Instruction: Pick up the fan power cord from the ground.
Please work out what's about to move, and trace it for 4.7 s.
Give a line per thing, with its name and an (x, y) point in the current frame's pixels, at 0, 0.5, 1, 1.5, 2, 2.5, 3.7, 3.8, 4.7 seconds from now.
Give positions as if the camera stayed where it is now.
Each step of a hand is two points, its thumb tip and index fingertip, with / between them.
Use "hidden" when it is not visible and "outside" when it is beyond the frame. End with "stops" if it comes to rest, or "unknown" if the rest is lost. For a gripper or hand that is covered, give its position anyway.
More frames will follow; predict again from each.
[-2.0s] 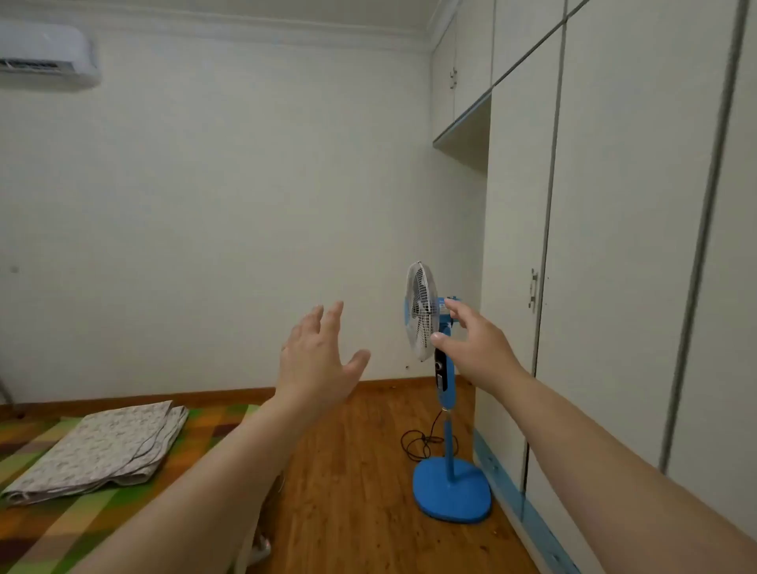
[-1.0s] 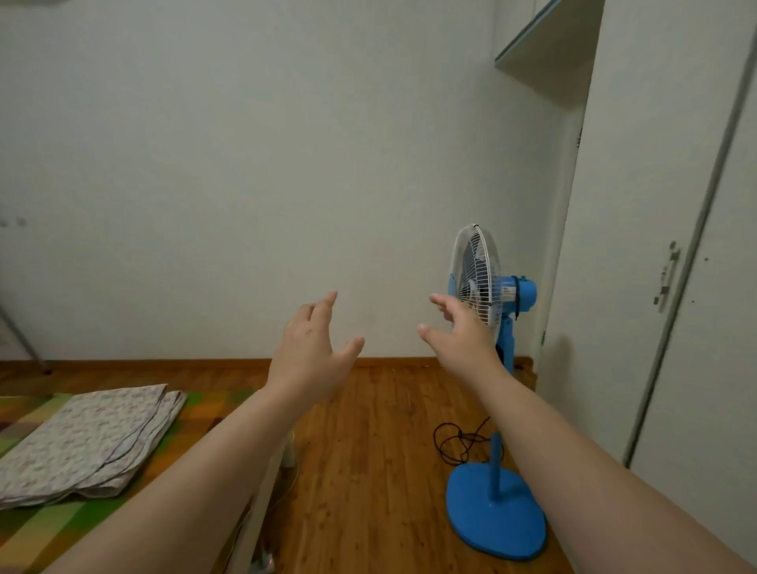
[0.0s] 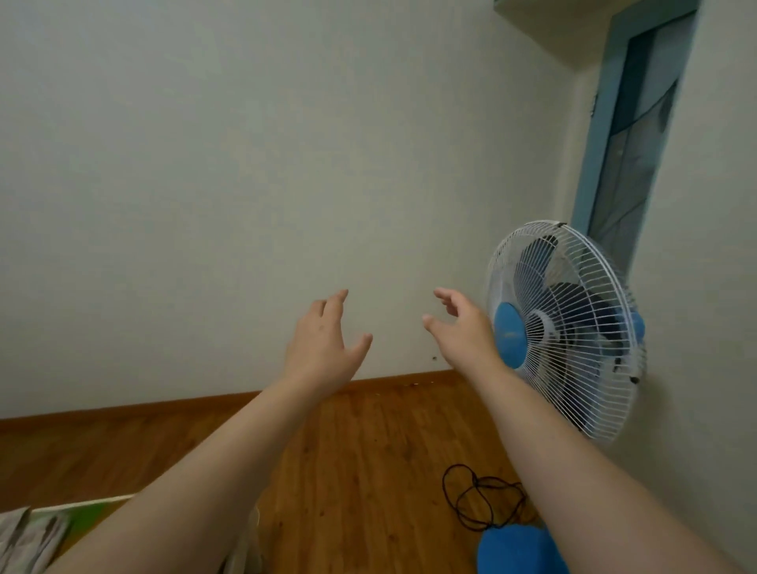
left hand: (371, 324)/(343, 280) (350, 265)/(334, 240) (329, 235)/(320, 216) (356, 239)/(349, 220) (394, 227)/(391, 213) (451, 232)/(455, 219) (509, 324)/(523, 321) (508, 340)/(521, 339) (487, 452)/(494, 454)
right hand: (425, 312)/(432, 284) (389, 263)/(395, 249) (365, 240)/(372, 231) (384, 237)/(390, 230) (417, 228)/(424, 224) (469, 235)/(480, 231) (508, 331)/(520, 333) (507, 349)/(518, 352) (484, 459)/(491, 464)

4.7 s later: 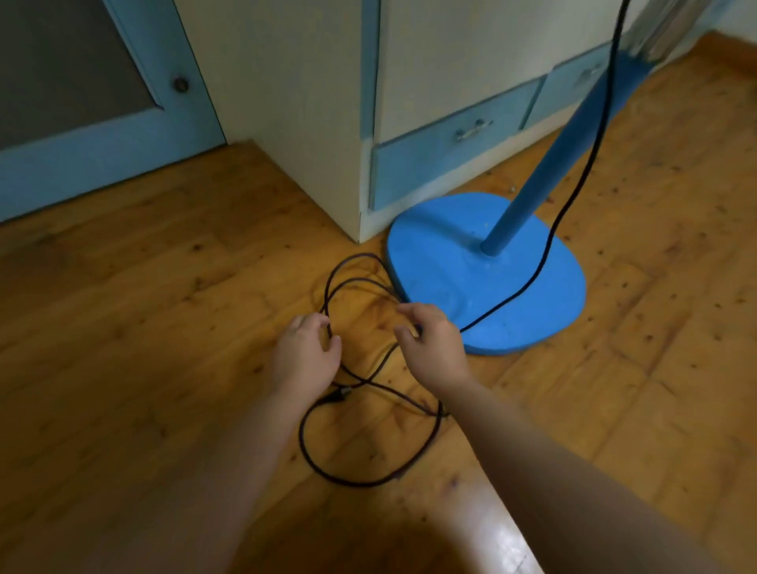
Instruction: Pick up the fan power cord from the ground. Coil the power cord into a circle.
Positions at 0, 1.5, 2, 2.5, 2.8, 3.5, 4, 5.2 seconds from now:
black fan power cord: (369, 381) (370, 372) (351, 327) (326, 299) (324, 306) (340, 299) (334, 270) (320, 284)
left hand: (335, 331)/(327, 317) (363, 264)/(366, 247) (354, 195)/(340, 231) (321, 136)/(306, 150) (337, 134)/(325, 135) (364, 164)/(379, 188) (262, 102)/(288, 153) (330, 156)/(335, 218)
right hand: (397, 321)/(395, 304) (383, 255)/(378, 245) (423, 208)/(409, 211) (330, 229)/(320, 240) (332, 245)/(336, 252) (364, 182)/(323, 189) (359, 299)/(359, 291) (361, 190)/(339, 181)

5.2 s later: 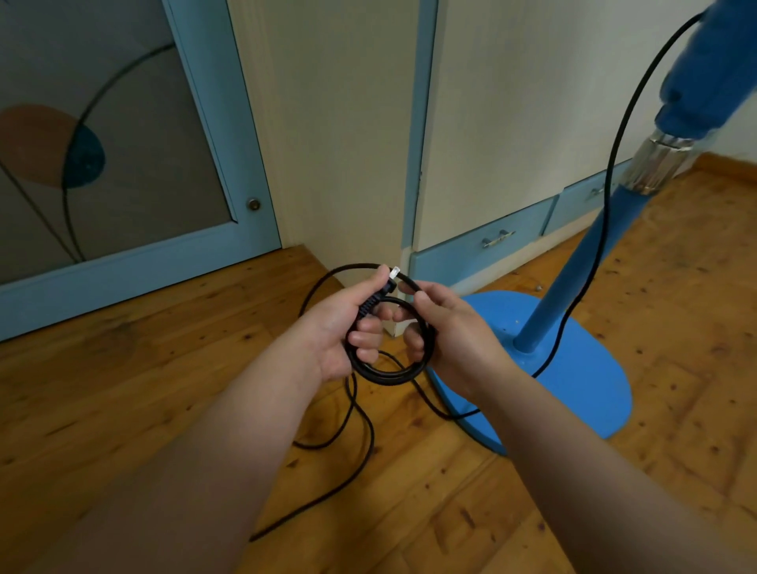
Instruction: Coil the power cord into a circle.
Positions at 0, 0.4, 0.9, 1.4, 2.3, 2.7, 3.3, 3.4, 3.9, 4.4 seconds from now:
black fan power cord: (381, 373) (387, 375) (388, 387) (406, 377) (413, 348) (394, 330) (381, 336) (384, 337) (401, 371) (406, 357)
left hand: (389, 267)/(393, 316) (421, 276)/(405, 314) (428, 289)/(419, 319) (410, 320)/(411, 262) (425, 306)/(428, 306) (382, 241)/(388, 265) (338, 240)/(348, 262) (347, 246)/(355, 267) (397, 285)/(393, 307) (406, 291)/(402, 300)
right hand: (413, 292)/(394, 284) (396, 310)/(388, 297) (394, 305)/(397, 304) (410, 306)/(407, 283) (446, 261)/(447, 276) (391, 315)/(387, 299) (425, 348)/(422, 346) (431, 346)/(420, 327) (444, 269)/(416, 293) (423, 293)/(424, 283)

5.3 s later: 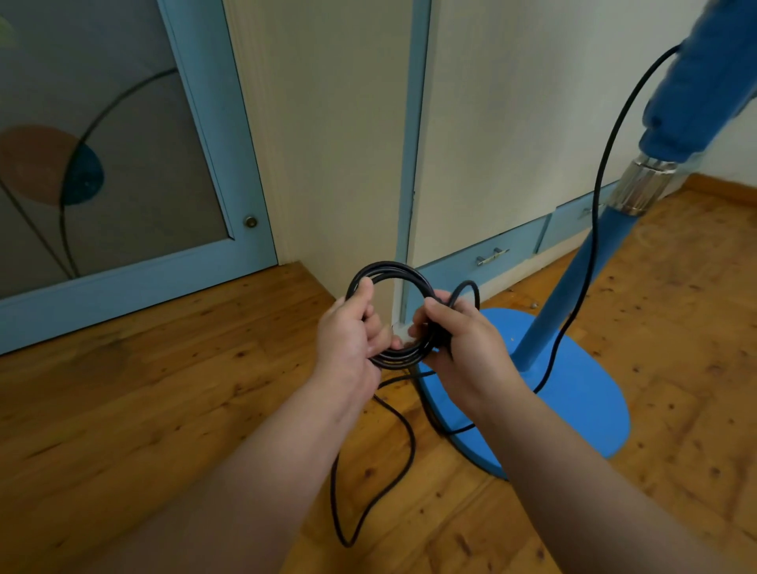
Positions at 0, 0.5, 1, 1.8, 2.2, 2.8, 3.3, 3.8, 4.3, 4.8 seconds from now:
black fan power cord: (399, 353) (407, 359) (431, 421) (414, 352) (408, 334) (416, 379) (449, 332) (440, 317) (409, 348) (416, 359)
left hand: (371, 277)/(371, 308) (400, 283)/(392, 308) (424, 365)/(442, 330) (414, 302)/(407, 315) (391, 273)/(391, 291) (426, 332)/(428, 330) (443, 373)/(435, 341) (428, 325)/(442, 331) (399, 311)/(398, 311) (413, 337)/(417, 319)
right hand: (420, 301)/(417, 295) (426, 301)/(420, 285) (417, 353)/(401, 340) (447, 288)/(443, 294) (443, 289)/(427, 299) (418, 324)/(426, 323) (478, 283)/(487, 286) (459, 296)/(471, 296) (426, 313)/(441, 278) (424, 318)/(430, 311)

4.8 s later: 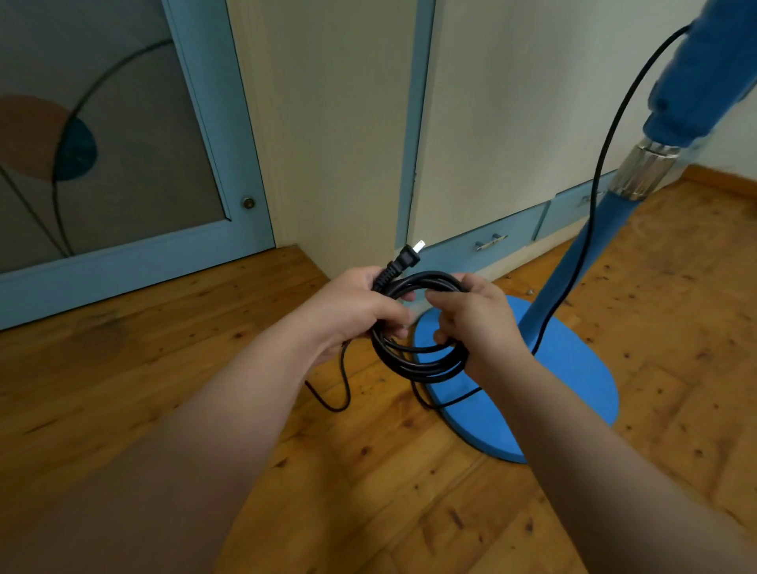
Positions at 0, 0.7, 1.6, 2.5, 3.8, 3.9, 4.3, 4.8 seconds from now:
black fan power cord: (416, 337) (417, 346) (414, 294) (396, 303) (412, 329) (414, 323) (411, 297) (414, 302)
left hand: (413, 315)/(418, 298) (420, 328)/(421, 318) (408, 251)/(411, 258) (378, 255)/(378, 267) (424, 303)/(426, 296) (415, 311)/(421, 303) (417, 302)/(413, 287) (418, 290)/(429, 303)
right hand: (424, 297)/(430, 290) (442, 289)/(439, 296) (406, 286)/(400, 293) (406, 277)/(401, 287) (424, 302)/(421, 294) (433, 293)/(429, 281) (430, 280)/(436, 267) (418, 293)/(411, 285)

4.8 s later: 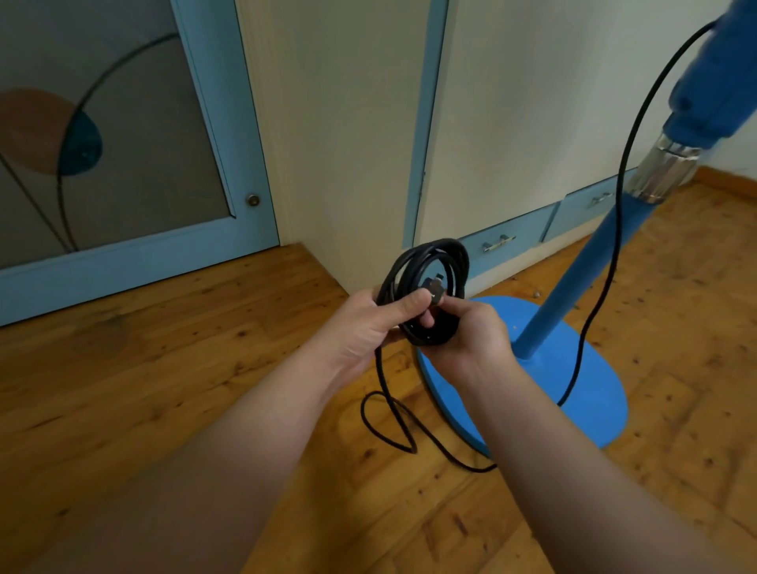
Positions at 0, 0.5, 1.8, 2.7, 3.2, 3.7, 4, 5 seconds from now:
black fan power cord: (423, 305) (406, 330) (423, 310) (412, 339) (429, 299) (406, 339) (411, 347) (418, 324)
left hand: (429, 294)/(439, 307) (392, 243)/(413, 297) (414, 276)/(414, 287) (423, 313)/(418, 305) (424, 273)/(415, 288) (418, 314)/(404, 318) (418, 321)/(418, 320) (419, 333)/(421, 307)
right hand: (428, 296)/(420, 287) (409, 316)/(413, 287) (450, 265)/(445, 279) (420, 301)/(423, 296) (445, 271)/(448, 271) (412, 314)/(415, 295) (409, 303)/(413, 275) (423, 302)/(423, 287)

